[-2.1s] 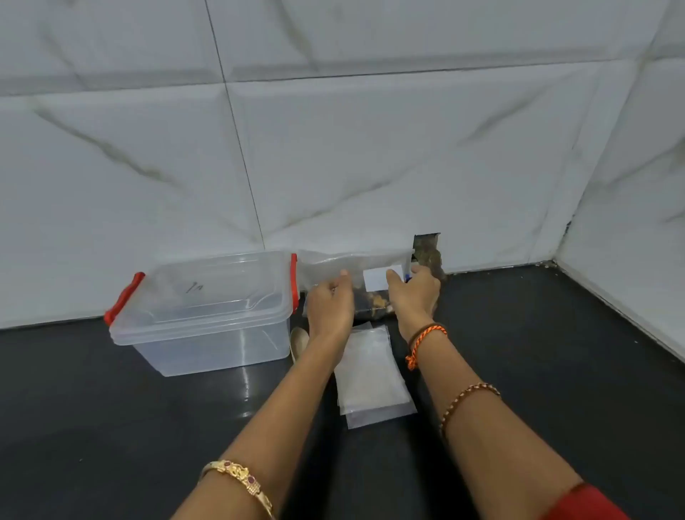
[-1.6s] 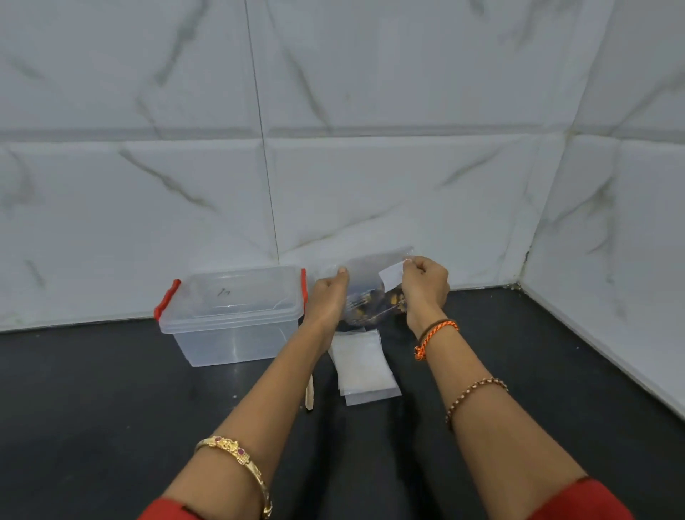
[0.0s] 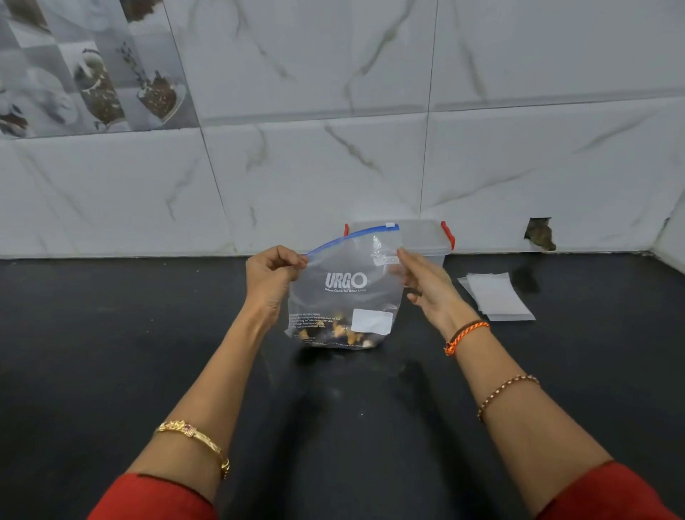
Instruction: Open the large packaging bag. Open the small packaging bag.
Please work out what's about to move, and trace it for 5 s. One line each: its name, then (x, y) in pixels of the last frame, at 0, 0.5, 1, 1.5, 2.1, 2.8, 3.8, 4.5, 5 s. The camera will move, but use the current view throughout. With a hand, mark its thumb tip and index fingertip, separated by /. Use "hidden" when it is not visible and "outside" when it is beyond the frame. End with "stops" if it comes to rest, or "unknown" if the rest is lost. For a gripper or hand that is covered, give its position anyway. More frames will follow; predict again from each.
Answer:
large clear bag with blue zipper: (345, 289) (346, 292) (346, 297) (349, 287) (332, 286) (326, 297) (293, 309) (288, 313) (276, 334)
left hand: (294, 282)/(298, 268) (369, 220)/(366, 198) (379, 230)/(375, 231) (305, 226)/(301, 233) (272, 229)/(275, 232) (278, 253)/(291, 258) (267, 323)/(265, 273) (304, 346)/(306, 337) (437, 325)/(430, 312)
right hand: (395, 250)/(391, 256) (386, 249)/(381, 243) (390, 232)/(384, 229) (424, 219)/(413, 217) (386, 193)/(386, 209) (358, 233)/(364, 231) (324, 306)/(309, 285) (331, 323)/(333, 322) (501, 295)/(492, 300)

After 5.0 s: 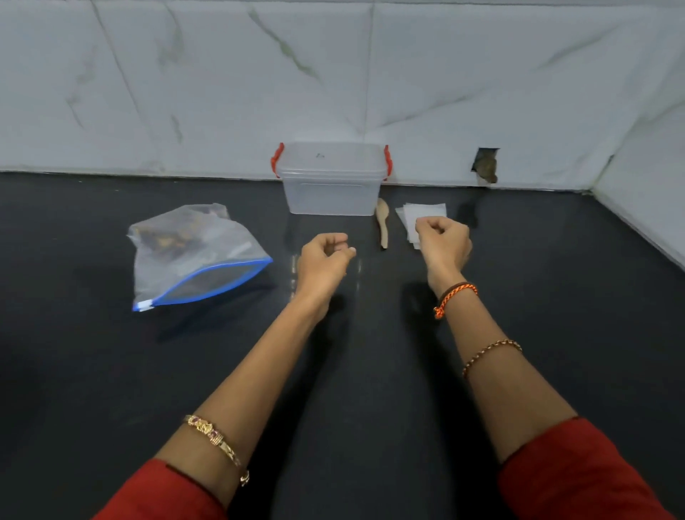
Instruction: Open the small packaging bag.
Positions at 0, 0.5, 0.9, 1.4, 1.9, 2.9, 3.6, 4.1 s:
small clear zip bag: (425, 215) (425, 215) (443, 206) (369, 237) (309, 281) (305, 267) (302, 262) (305, 250)
left hand: (349, 249)/(346, 236) (417, 229)/(410, 223) (410, 224)/(409, 217) (355, 215)/(359, 226) (306, 254)/(301, 236) (329, 312)/(326, 262) (318, 285)/(302, 242) (318, 270)/(303, 231)
right hand: (422, 221)/(411, 226) (441, 224)/(446, 230) (454, 209)/(453, 211) (406, 205)/(400, 212) (334, 264)/(331, 251) (291, 279)/(305, 274) (391, 242)/(388, 247) (385, 233)/(398, 231)

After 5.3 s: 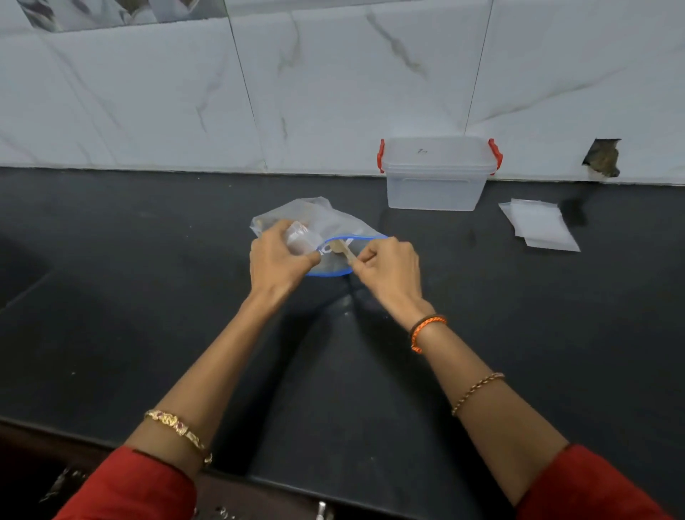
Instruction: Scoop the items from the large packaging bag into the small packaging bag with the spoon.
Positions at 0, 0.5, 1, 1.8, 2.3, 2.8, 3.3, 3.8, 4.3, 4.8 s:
large clear bag with blue zipper: (324, 227) (317, 239) (323, 250) (320, 241) (309, 226) (312, 232) (309, 231) (311, 238) stops
small clear zip bag: (302, 239) (255, 215) (279, 191) (284, 171) (301, 253) (283, 257) (280, 253) (285, 260) (300, 288) (329, 291)
wooden spoon: (348, 253) (328, 242) (322, 239) (327, 248) (336, 250) (349, 271) (327, 269) (359, 274) (381, 282) (398, 266)
left hand: (323, 251)/(306, 227) (279, 223)/(268, 218) (288, 198)/(276, 199) (287, 181)/(281, 178) (331, 272)/(303, 242) (298, 258)/(280, 239) (300, 256)/(283, 240) (304, 265)/(285, 246) (327, 292)/(299, 266) (364, 303)/(337, 271)
right hand: (353, 255)/(361, 271) (339, 250)/(345, 267) (337, 262)/(342, 277) (337, 262)/(348, 274) (350, 257)/(343, 265) (360, 277)/(361, 286) (340, 269)/(338, 275) (386, 261)/(383, 271) (410, 266)/(406, 278) (432, 240)/(431, 252)

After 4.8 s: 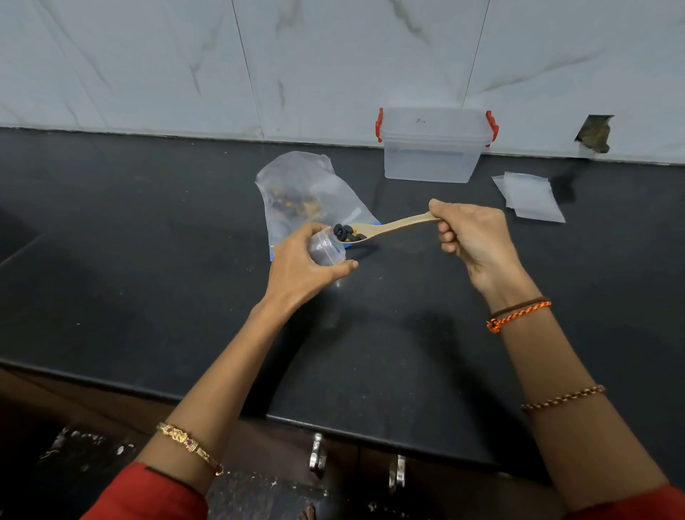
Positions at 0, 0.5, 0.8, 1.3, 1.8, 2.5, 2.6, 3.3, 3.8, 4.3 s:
small clear zip bag: (326, 250) (340, 246) (312, 238) (294, 232) (278, 228) (272, 212) (271, 213) (277, 219) (276, 218) (269, 218)
wooden spoon: (394, 225) (357, 236) (374, 207) (371, 236) (338, 230) (317, 238) (322, 237) (362, 235) (305, 244) (333, 235)
left hand: (360, 262)/(335, 231) (365, 261)/(350, 236) (336, 250)/(314, 217) (294, 233)/(289, 212) (297, 236)/(281, 220) (296, 220)/(279, 203) (296, 219)/(277, 204) (298, 221)/(276, 205) (295, 221)/(283, 205) (288, 221)/(271, 202)
right hand: (427, 202)/(426, 213) (352, 218)/(353, 222) (414, 185)/(407, 192) (396, 241)/(394, 247) (342, 234)/(347, 250) (326, 240)/(324, 245) (333, 239)/(332, 242) (384, 236)/(381, 239) (312, 250)/(310, 257) (350, 237)/(349, 239)

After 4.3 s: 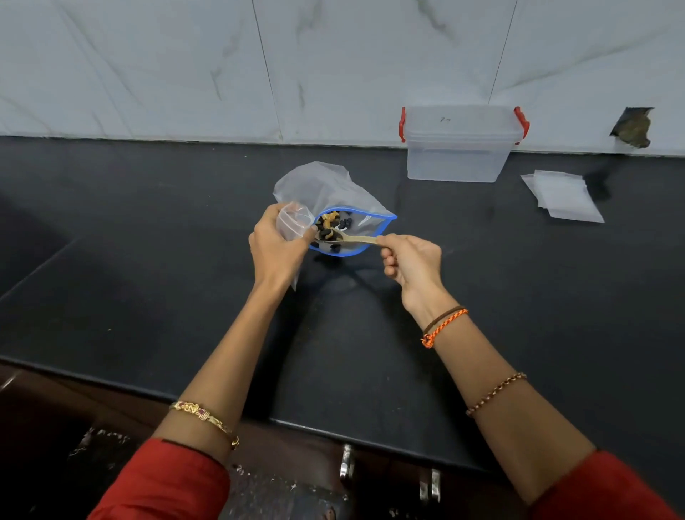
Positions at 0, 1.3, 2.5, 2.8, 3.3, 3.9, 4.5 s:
small clear zip bag: (294, 223) (336, 256) (298, 228) (286, 224) (285, 222) (292, 227) (322, 240)
wooden spoon: (361, 239) (357, 245) (384, 230) (358, 234) (328, 243) (367, 242) (408, 229)
left hand: (314, 225)/(297, 206) (348, 266)/(342, 236) (314, 231)/(305, 213) (310, 223)/(297, 212) (307, 226)/(300, 210) (311, 232)/(299, 213) (335, 247)/(321, 221)
right hand: (378, 241)/(378, 243) (364, 231)/(360, 237) (399, 229)/(395, 242) (362, 233)/(365, 240) (338, 246)/(336, 254) (390, 240)/(389, 243) (442, 224)/(452, 227)

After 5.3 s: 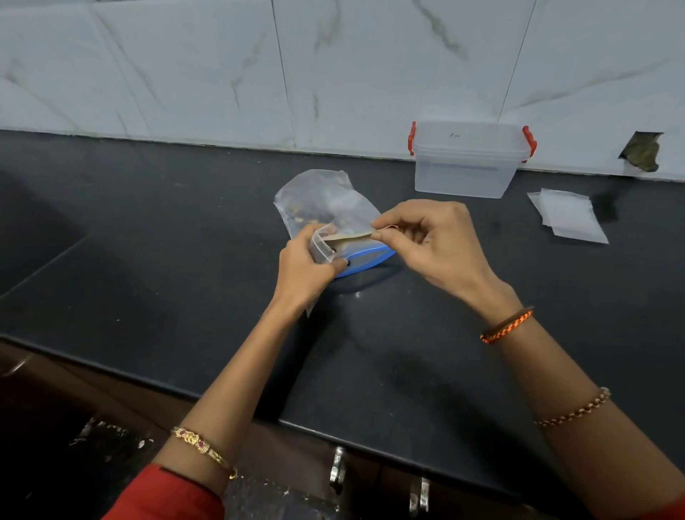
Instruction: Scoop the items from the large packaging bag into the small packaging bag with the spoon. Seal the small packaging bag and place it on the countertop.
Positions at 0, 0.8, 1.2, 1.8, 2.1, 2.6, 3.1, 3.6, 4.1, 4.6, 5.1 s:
large clear bag with blue zipper: (326, 209) (326, 209) (336, 214) (331, 217) stops
small clear zip bag: (324, 247) (321, 254) (306, 245) (299, 242) (306, 247) (352, 255) (351, 237) (382, 258) (426, 268) (445, 273) (451, 291)
wooden spoon: (359, 235) (419, 268) (374, 258) (347, 256) (386, 262) (396, 237) (420, 214) (472, 262) (484, 241) stops
left hand: (346, 261)/(338, 229) (320, 256)/(315, 245) (319, 247)/(318, 240) (320, 245)/(308, 230) (325, 254)/(310, 229) (364, 259)/(357, 230) (372, 251)/(365, 222) (420, 250)/(389, 213) (439, 216)/(418, 212) (425, 241)/(430, 242) (438, 259)/(441, 255)
right hand: (374, 223)/(371, 222) (448, 264)/(452, 269) (382, 263)/(382, 272) (369, 259)/(369, 263) (419, 255)/(420, 259) (414, 222)/(417, 230) (441, 203)/(431, 203) (484, 262)/(477, 270) (466, 254)/(470, 244) (469, 258)/(461, 262) (461, 261)/(461, 257)

